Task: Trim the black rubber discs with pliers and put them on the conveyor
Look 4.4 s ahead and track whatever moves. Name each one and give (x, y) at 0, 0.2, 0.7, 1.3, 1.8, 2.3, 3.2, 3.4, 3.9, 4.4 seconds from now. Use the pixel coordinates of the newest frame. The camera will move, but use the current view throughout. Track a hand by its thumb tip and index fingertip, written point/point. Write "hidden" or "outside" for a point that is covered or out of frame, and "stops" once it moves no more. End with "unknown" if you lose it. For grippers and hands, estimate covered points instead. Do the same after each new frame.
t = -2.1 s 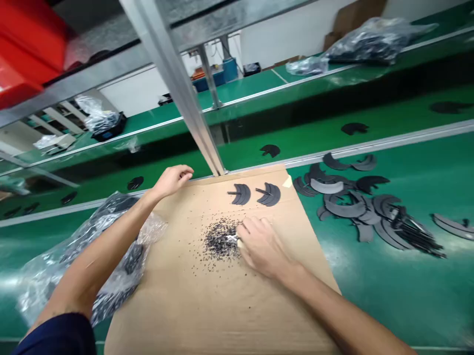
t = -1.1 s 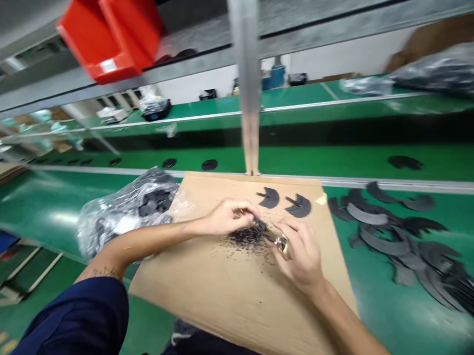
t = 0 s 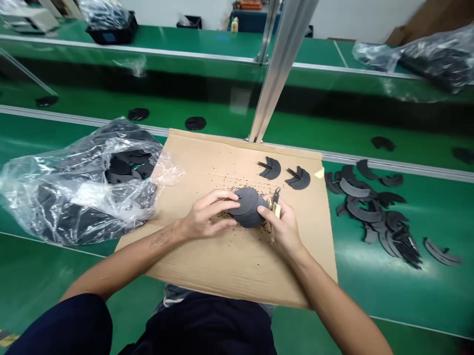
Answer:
cream-handled cutting pliers: (276, 205) (274, 205) (265, 210) (260, 213) (261, 222) (259, 227) (260, 229) (259, 229) stops
black crescent piece with stem: (253, 215) (251, 209) (242, 211) (238, 215) (233, 212) (230, 213) stops
black rubber disc: (243, 201) (235, 199) (226, 201) (232, 214) (227, 215) (226, 217) (224, 217) (227, 217) (225, 218) (221, 219)
left hand: (238, 220)/(245, 204) (221, 203)/(235, 200) (226, 200)/(227, 195) (231, 209)/(242, 195) (237, 221)/(240, 205) (233, 220)/(239, 208) (234, 222)/(238, 206) (234, 222)/(239, 207) (230, 221)/(238, 210) (233, 224)/(237, 210)
right hand: (258, 202)/(265, 202) (255, 203)/(263, 204) (247, 207)/(252, 207) (243, 210)/(247, 211) (242, 217)/(244, 215) (242, 221)/(240, 218) (241, 223)/(240, 220) stops

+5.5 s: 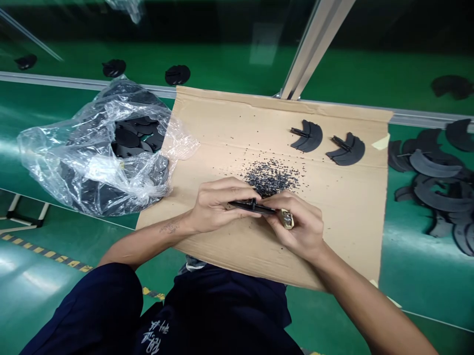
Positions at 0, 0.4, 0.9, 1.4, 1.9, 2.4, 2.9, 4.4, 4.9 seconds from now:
cream-handled cutting pliers: (286, 219) (287, 219) (286, 219) (312, 202) (279, 208) (277, 210) (277, 211) (282, 192) (298, 199)
black crescent piece with stem: (260, 208) (261, 208) (259, 207) (252, 198) (259, 208) (259, 212) (260, 214) (249, 194) (255, 196)
black rubber disc: (244, 205) (247, 204) (245, 204) (242, 197) (248, 207) (249, 212) (250, 213) (239, 194) (243, 195)
left hand: (260, 213)/(263, 199) (260, 211)/(263, 198) (262, 212)/(261, 200) (260, 206)/(266, 189) (261, 212)/(271, 201) (262, 215)/(273, 205) (263, 220)/(272, 208) (253, 192)/(259, 182) (253, 196)/(258, 188)
right hand: (265, 210)/(262, 208) (265, 210)/(262, 208) (263, 210)/(262, 210) (286, 193)/(282, 190) (278, 200)/(273, 202) (281, 199)/(274, 204) (277, 200)/(274, 208) (279, 193)/(279, 171) (279, 212)/(272, 188)

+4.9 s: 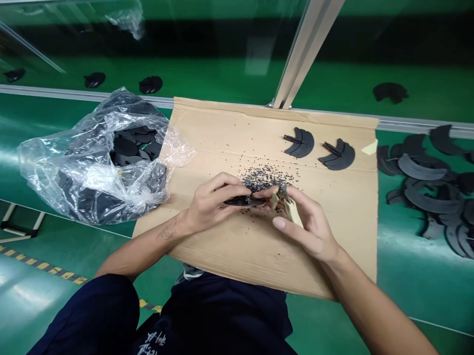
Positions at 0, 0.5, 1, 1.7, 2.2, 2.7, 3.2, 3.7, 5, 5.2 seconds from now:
cream-handled cutting pliers: (289, 204) (290, 196) (280, 207) (275, 208) (283, 192) (272, 199) (271, 202) (268, 201) (277, 191) (281, 190)
black crescent piece with stem: (249, 201) (254, 203) (254, 207) (255, 213) (253, 187) (232, 88) (228, 85) (225, 85) (201, 87) (201, 87)
black rubber disc: (238, 201) (240, 198) (239, 204) (240, 209) (238, 183) (224, 89) (219, 86) (217, 86) (195, 86) (195, 86)
left hand: (247, 202)/(252, 193) (241, 197)/(238, 194) (247, 204)/(238, 200) (247, 206)/(243, 206) (242, 182)/(246, 182) (236, 86)/(235, 82) (230, 73)/(228, 75) (226, 85)/(221, 77) (273, 186)/(261, 183) (279, 160)/(272, 166)
right hand: (272, 217)/(264, 193) (282, 199)/(280, 178) (277, 204)/(273, 189) (280, 204)/(270, 195) (283, 192)/(280, 178) (278, 203)/(275, 189) (276, 206)/(274, 192) (275, 205)/(269, 191) (282, 195)/(281, 182) (289, 196)/(286, 182)

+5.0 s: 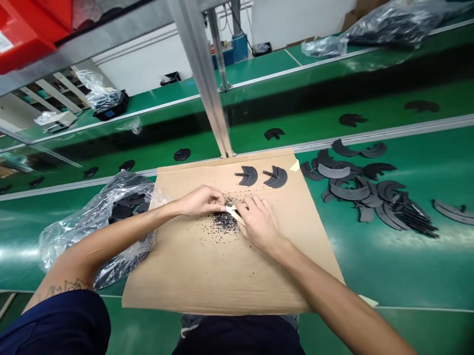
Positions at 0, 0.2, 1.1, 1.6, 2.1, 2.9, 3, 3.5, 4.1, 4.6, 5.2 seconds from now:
cream-handled cutting pliers: (234, 213) (236, 211) (262, 195) (245, 193) (251, 194) (238, 211) (238, 212) (235, 216) (230, 231) (230, 228) (229, 226)
black crescent piece with stem: (274, 133) (274, 133) (251, 145) (222, 201) (230, 203) (215, 215) (215, 214) (211, 219) (200, 226) (198, 223) (192, 223)
black rubber disc: hidden hidden hidden hidden (127, 196) (196, 213) (196, 214) (190, 218) (179, 223) stops
left hand: (225, 209)/(220, 210) (224, 190)/(223, 195) (249, 144)/(250, 144) (163, 207)/(165, 211) (134, 194)/(142, 191) (211, 219)/(207, 209) (211, 219)/(208, 210) (210, 223)/(214, 215) (205, 229)/(210, 219) (207, 230)/(212, 216) (209, 233)/(211, 221)
right hand: (238, 215)/(235, 205) (243, 214)/(238, 204) (250, 192)/(250, 187) (223, 200)/(237, 191) (230, 203)/(240, 194) (217, 218)/(228, 213) (216, 219)/(229, 213) (218, 220)/(222, 213) (221, 230)/(215, 229) (216, 230)/(215, 227) (224, 223)/(219, 218)

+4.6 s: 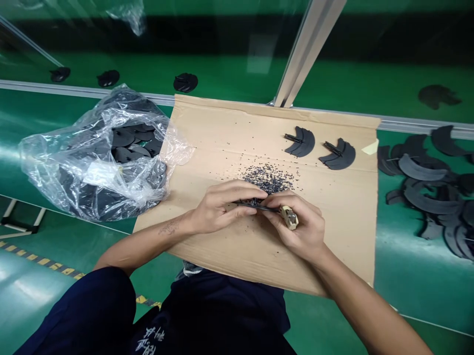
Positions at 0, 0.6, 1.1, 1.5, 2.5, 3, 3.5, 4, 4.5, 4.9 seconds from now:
cream-handled cutting pliers: (289, 217) (275, 207) (281, 200) (276, 201) (279, 207) (277, 209) (292, 193) (298, 191) (289, 194) (289, 199)
black crescent piece with stem: (261, 206) (251, 206) (249, 205) (248, 199) (261, 212) (260, 213) (237, 122) (222, 89) (206, 90) (206, 90)
black rubber disc: (246, 203) (239, 206) (237, 206) (237, 200) (249, 209) (246, 210) (229, 123) (214, 89) (200, 90) (200, 90)
left hand: (257, 211)/(269, 195) (255, 212)/(262, 199) (258, 213)/(263, 199) (256, 204)/(258, 191) (244, 202)/(265, 200) (247, 204)/(265, 201) (235, 113)/(243, 109) (247, 94)/(244, 98) (290, 186)/(280, 184) (387, 124)/(370, 130)
right hand: (264, 210)/(266, 208) (269, 201)/(264, 193) (280, 195)/(272, 191) (270, 199)/(266, 190) (274, 201)/(271, 193) (279, 196)/(275, 195) (297, 189)/(291, 187) (304, 191)/(302, 186) (302, 195)/(295, 188) (302, 200)/(296, 196)

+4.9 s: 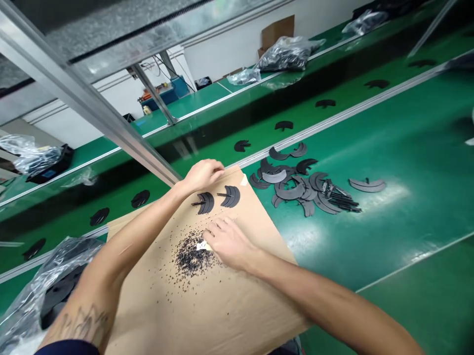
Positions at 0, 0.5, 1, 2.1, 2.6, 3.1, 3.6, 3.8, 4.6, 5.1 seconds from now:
cream-handled cutting pliers: (204, 246) (205, 253) (207, 220) (187, 246) (186, 251) (186, 255) (183, 267) (183, 269) (183, 271) (180, 263)
black crescent piece with stem: (241, 145) (237, 146) (185, 225) (170, 255) (174, 260) (172, 263) (163, 271) (163, 273) (162, 279) (161, 271)
black rubber disc: hidden hidden hidden (70, 267) (164, 260) (162, 269) (153, 277) (154, 277) (154, 284) (152, 280)
left hand: (222, 171)/(222, 175) (238, 149)/(243, 147) (177, 224)/(178, 219) (67, 273)/(73, 260) (162, 260)/(164, 247) (163, 265)/(167, 252) (161, 276)/(160, 260) (156, 279)/(158, 263) (154, 283)/(159, 272) (161, 277)/(158, 262)
right hand: (214, 240)/(209, 239) (211, 240)/(209, 243) (195, 227)/(194, 213) (165, 252)/(182, 247) (167, 259)/(181, 252) (170, 261)/(176, 253) (174, 269)/(167, 269) (175, 271)/(166, 272) (175, 275)/(167, 277) (170, 269)/(165, 264)

